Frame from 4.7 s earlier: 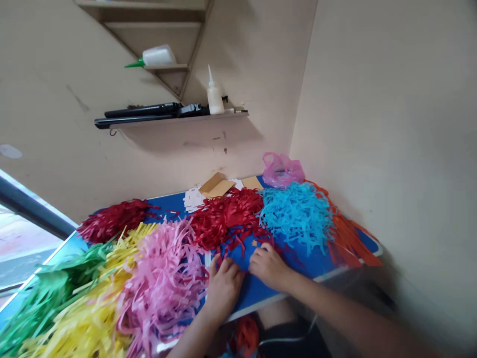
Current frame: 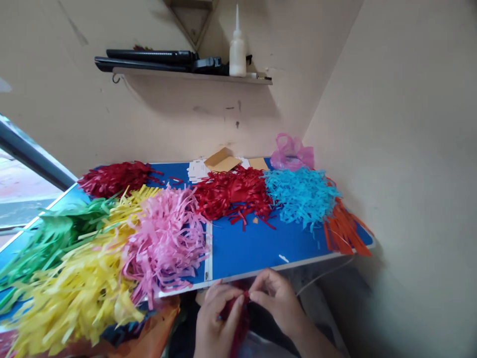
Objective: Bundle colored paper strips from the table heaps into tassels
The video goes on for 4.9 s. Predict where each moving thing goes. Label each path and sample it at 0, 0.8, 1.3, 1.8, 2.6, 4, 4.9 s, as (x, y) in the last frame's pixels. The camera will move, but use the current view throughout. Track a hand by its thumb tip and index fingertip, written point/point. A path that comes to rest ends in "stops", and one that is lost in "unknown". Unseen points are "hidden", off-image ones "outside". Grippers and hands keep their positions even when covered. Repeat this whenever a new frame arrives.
red paper tassel: (240, 326) (242, 322) (240, 325) (241, 321) (251, 321) hidden (251, 329)
white string: (312, 281) (312, 281) (312, 281) (312, 281) (312, 281) (317, 281) (261, 295)
left hand: (241, 297)/(243, 298) (247, 301)/(250, 306) (250, 304)/(249, 297) (251, 302)/(250, 300) (252, 303)/(256, 304) unknown
right hand: (252, 293)/(255, 292) (258, 297)/(256, 300) (261, 298)/(256, 299) (259, 299)/(255, 296) (261, 298)/(257, 304) (352, 232)/(347, 234) (257, 302)/(258, 311)

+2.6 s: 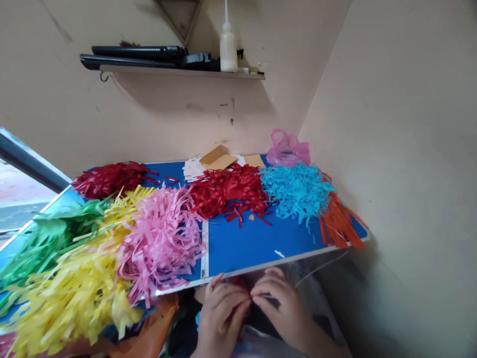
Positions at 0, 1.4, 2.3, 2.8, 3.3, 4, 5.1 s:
red paper tassel: (240, 316) hidden (240, 325) (240, 324) (232, 333) (232, 333) hidden
pink paper tassel: hidden hidden hidden hidden (187, 252) (231, 322) (237, 327)
white string: (310, 274) (311, 275) (251, 289) (247, 296) (241, 299) (230, 305) (254, 323)
right hand: (254, 293)/(250, 300) (345, 226)/(341, 228) (251, 297)/(252, 306) (248, 300)/(248, 308) unknown

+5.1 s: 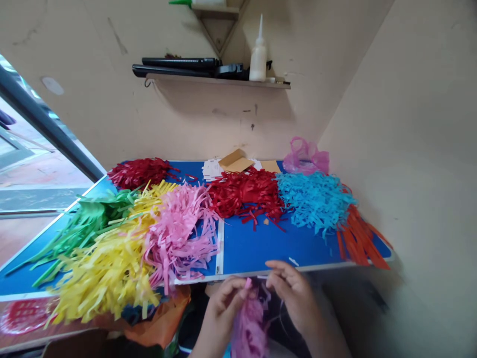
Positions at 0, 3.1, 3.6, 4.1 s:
pink paper tassel: (250, 324) (249, 294) stops
left hand: (249, 289)/(253, 286) (106, 218)/(108, 222) (99, 213)/(102, 215) (114, 224)/(103, 217)

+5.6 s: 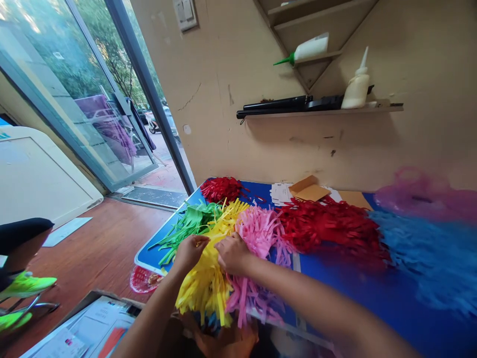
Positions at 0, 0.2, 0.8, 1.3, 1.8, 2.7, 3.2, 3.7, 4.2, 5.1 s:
yellow fringed paper sheet: (210, 251) (211, 249) (195, 230) (261, 224) (342, 290) (345, 295) (342, 297) (340, 297) (344, 296) (336, 289)
left hand: (208, 240)/(209, 240) (208, 243)/(207, 245) (176, 205)/(176, 206) (261, 248)/(274, 228) (329, 303)/(348, 298) (332, 304)/(342, 310) (325, 282)/(322, 291) (323, 280)/(317, 288) (332, 303)/(335, 299) (322, 278)/(315, 286)
right hand: (218, 256)/(218, 249) (222, 247)/(220, 238) (221, 265)/(222, 261) (286, 244)/(258, 237) outside/(471, 299) (366, 309)/(362, 316) (353, 290)/(352, 294) (350, 288)/(354, 295) (364, 315)/(357, 309) (354, 288)/(358, 297)

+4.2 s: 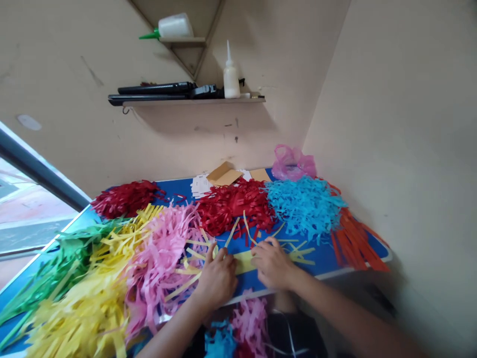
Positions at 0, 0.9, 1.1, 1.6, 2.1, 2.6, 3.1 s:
yellow fringed paper sheet: (244, 262) (242, 259) stops
left hand: (235, 272)/(239, 268) (229, 256)/(226, 265) (229, 255)/(225, 265) (227, 252)/(229, 254) (230, 255)/(235, 258) (229, 255)/(228, 260) (233, 256)/(238, 260)
right hand: (257, 269)/(254, 266) (255, 251)/(258, 256) (254, 251)/(257, 255) (254, 252)/(253, 250) (248, 256)/(250, 248) (256, 249)/(260, 251) (248, 254)/(250, 255)

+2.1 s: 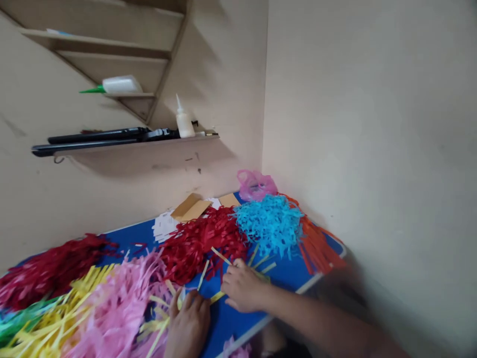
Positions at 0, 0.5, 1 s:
right hand: (226, 298)/(228, 288) (235, 287)/(239, 288) (226, 296)/(229, 297)

